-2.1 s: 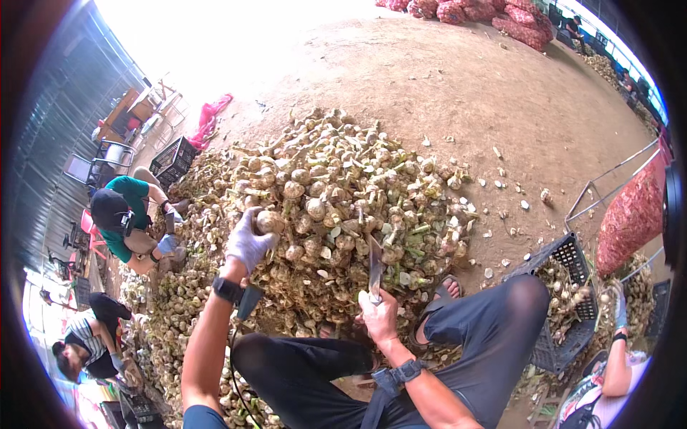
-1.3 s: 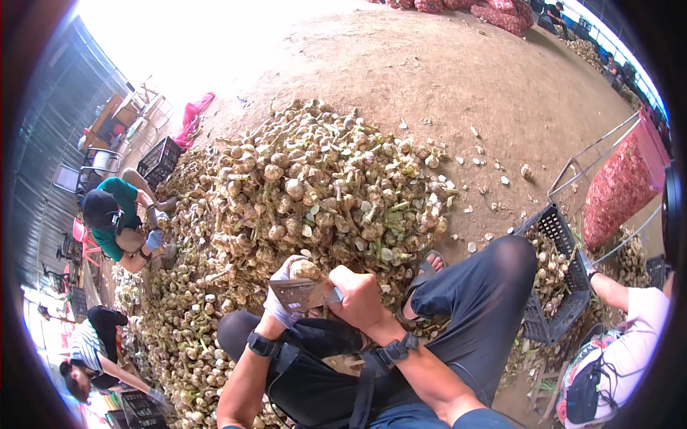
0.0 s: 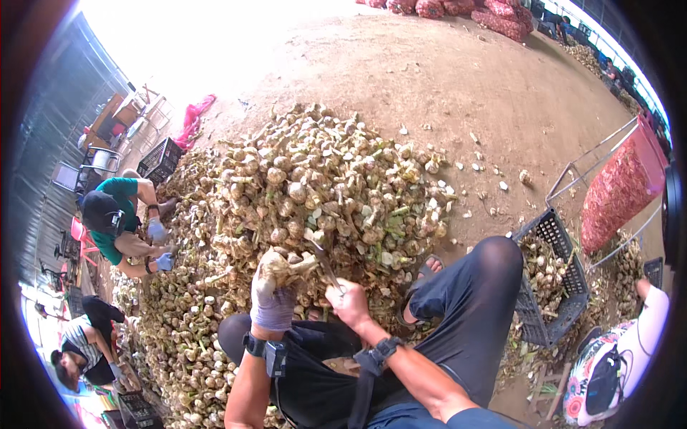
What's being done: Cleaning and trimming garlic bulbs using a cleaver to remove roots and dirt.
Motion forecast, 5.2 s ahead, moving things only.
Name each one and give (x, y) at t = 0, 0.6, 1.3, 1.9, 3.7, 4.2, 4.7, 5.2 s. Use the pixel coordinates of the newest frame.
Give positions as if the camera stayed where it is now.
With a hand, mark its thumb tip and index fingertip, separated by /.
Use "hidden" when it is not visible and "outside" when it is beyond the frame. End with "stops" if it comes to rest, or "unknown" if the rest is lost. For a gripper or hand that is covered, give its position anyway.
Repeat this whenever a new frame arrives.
steel cleaver: (324, 263) (346, 265) (345, 254) (286, 297) (334, 283) (327, 265) (331, 292) (344, 256)
garlic bulb: hidden hidden (231, 243) (289, 278) (305, 287) (282, 292) (292, 306) hidden
left hand: (270, 272)/(283, 250) (190, 288)/(174, 268) (239, 250)/(229, 233) (302, 298)/(290, 269) (309, 283)/(309, 279) (292, 286)/(296, 285) (287, 286)/(300, 299) (171, 307)/(157, 279)
right hand: (329, 288)/(333, 291) (337, 287)/(339, 295) (333, 279)/(336, 288) (309, 307)/(315, 294) (324, 282)/(331, 282) (332, 286)/(337, 292) (331, 294)/(337, 295) (335, 280)/(337, 286)

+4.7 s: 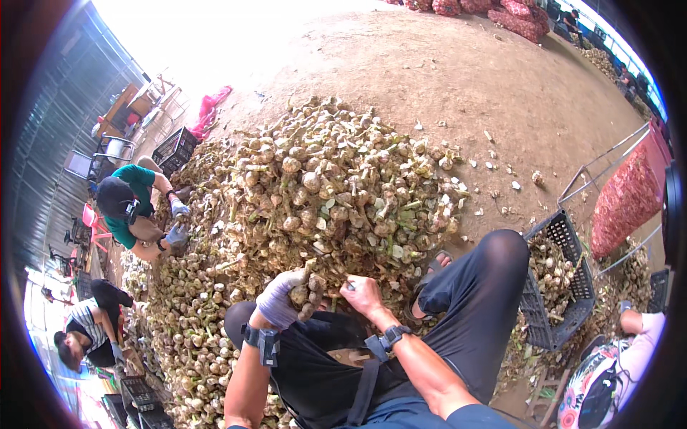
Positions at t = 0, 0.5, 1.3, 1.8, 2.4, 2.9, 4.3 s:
steel cleaver: (341, 282) (356, 246) (367, 238) (311, 273) (324, 270) (353, 240) (350, 254)
garlic bulb: (291, 223) (291, 223) (301, 222) (304, 255) (315, 263) (305, 253) (181, 283)
left hand: (299, 271)/(310, 285) (181, 288)/(169, 260) (295, 236)/(294, 207) (325, 276)/(314, 249) (336, 276)/(324, 258) (319, 257)/(319, 239) (171, 289)/(172, 272)
right hand: (341, 283)/(347, 285) (346, 270)/(347, 276) (355, 261)/(357, 272) (333, 280)/(341, 270) (353, 263)/(358, 268) (338, 264)/(335, 270) (346, 276)/(350, 280)

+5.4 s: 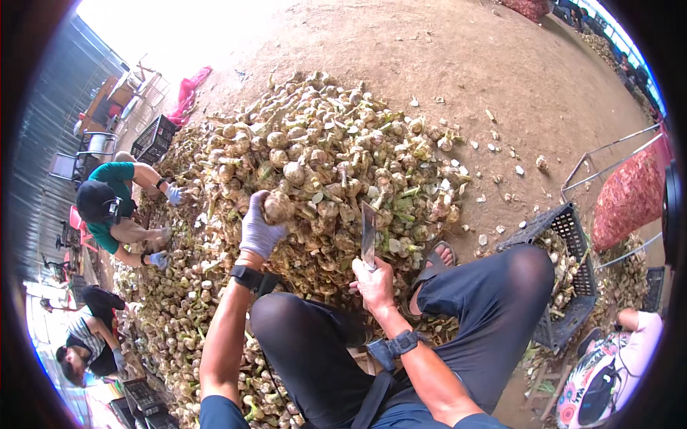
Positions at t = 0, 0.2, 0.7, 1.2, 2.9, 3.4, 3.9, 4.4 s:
steel cleaver: (367, 234) (357, 228) (360, 227) hidden (375, 235) (345, 225) (303, 288) (310, 286)
garlic bulb: (278, 207) (260, 205) (293, 258) (462, 234) hidden hidden hidden hidden
garlic bulb: hidden hidden hidden hidden (220, 171) (281, 247) (314, 261) (323, 278)
left hand: (291, 222)/(273, 191) (274, 223)/(256, 186) (291, 264)/(307, 256) (471, 254)/(468, 223) (234, 174)/(227, 169) (269, 262)/(277, 230) (332, 282)/(318, 250) (339, 289)/(324, 256)
right hand: (357, 260)/(357, 269) (350, 258)/(354, 267) (344, 266)/(348, 271) (362, 253)/(359, 262) (358, 258)/(359, 270) (342, 266)/(349, 265) (336, 294)/(346, 282) (382, 251)/(386, 256)

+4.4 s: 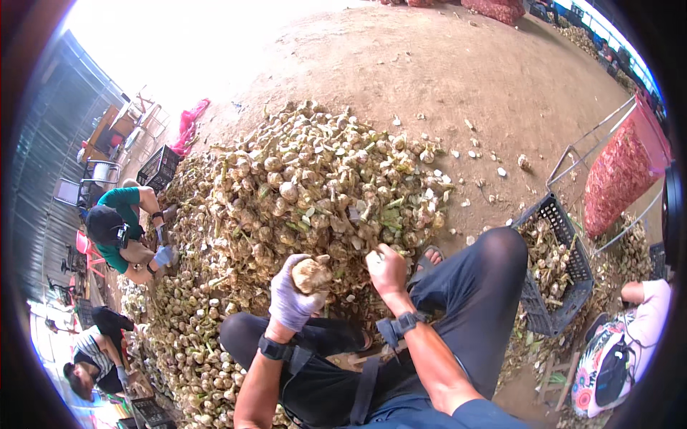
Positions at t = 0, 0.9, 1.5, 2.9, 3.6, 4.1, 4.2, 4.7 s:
steel cleaver: (299, 283) (308, 281) (343, 239) (343, 279) (354, 251) (353, 247) (348, 248) (322, 250)
garlic bulb: (310, 276) (303, 263) (303, 264) (279, 277) hidden hidden hidden hidden
garlic bulb: hidden hidden hidden hidden hidden (242, 260) (232, 260) (362, 185)
left hand: (324, 285)/(310, 257) (324, 277)/(297, 248) (325, 276)/(297, 239) (285, 270)/(288, 266) (236, 291)/(221, 270) (250, 269)/(239, 254) (242, 265)/(232, 250) (374, 196)/(368, 168)
right hand: (364, 253)/(369, 259) (324, 279)/(332, 277) (325, 267)/(319, 268) (348, 289)/(352, 288) (352, 274)/(355, 279) (345, 269)/(348, 277) (343, 270)/(346, 277) (318, 275)/(319, 283)

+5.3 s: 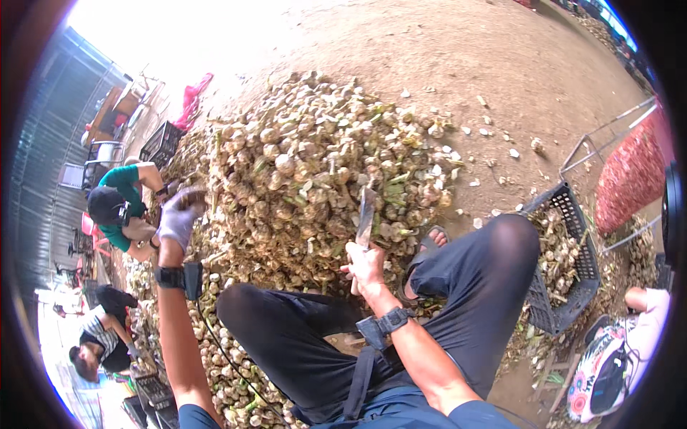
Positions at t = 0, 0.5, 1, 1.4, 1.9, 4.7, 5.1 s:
steel cleaver: (365, 219) (354, 229) (329, 219) (324, 214) (315, 248) (327, 232) (354, 222)
garlic bulb: hidden (260, 238) (215, 235) (284, 247) (287, 237) hidden hidden
left hand: (202, 202)/(204, 193) (267, 249)/(252, 227) (228, 243)/(224, 227) (301, 266)/(283, 231) (306, 260)/(285, 219) (266, 181)/(263, 191) (274, 169)/(278, 172)
right hand: (346, 244)/(346, 252) (341, 251)/(343, 257) (315, 247)/(316, 255) (309, 241)/(305, 253) (318, 258)/(325, 253) (333, 254)/(333, 264) (341, 245)/(341, 255)

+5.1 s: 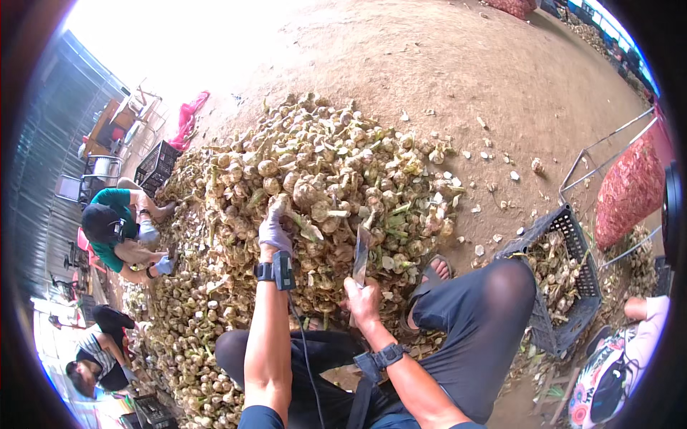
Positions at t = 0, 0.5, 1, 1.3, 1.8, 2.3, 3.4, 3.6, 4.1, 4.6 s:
steel cleaver: (361, 255) (317, 263) (307, 302) (308, 302) (309, 302) (313, 298) (307, 316) (310, 321) (328, 303) (350, 261)
large pale garlic bulb: (279, 204) (269, 396) (296, 343) (290, 339) (283, 337) (308, 318) (287, 343) (298, 336) (315, 333) (298, 378)
left hand: (279, 200)/(282, 203) (290, 279)/(282, 251) (321, 303)/(299, 264) (316, 309)/(297, 280) (323, 308)/(298, 269) (327, 307)/(306, 271) (322, 320)/(307, 279) (327, 328)/(317, 289) (326, 329)/(326, 293) (322, 306)/(314, 269)
right hand: (348, 279)/(348, 289) (338, 281)/(344, 282) (330, 297)/(338, 297) (361, 274)/(362, 279) (329, 295)/(337, 293) (333, 292)/(341, 290) (330, 305)/(339, 295) (334, 308)/(342, 298) (351, 289)/(358, 284) (336, 289)/(327, 293)

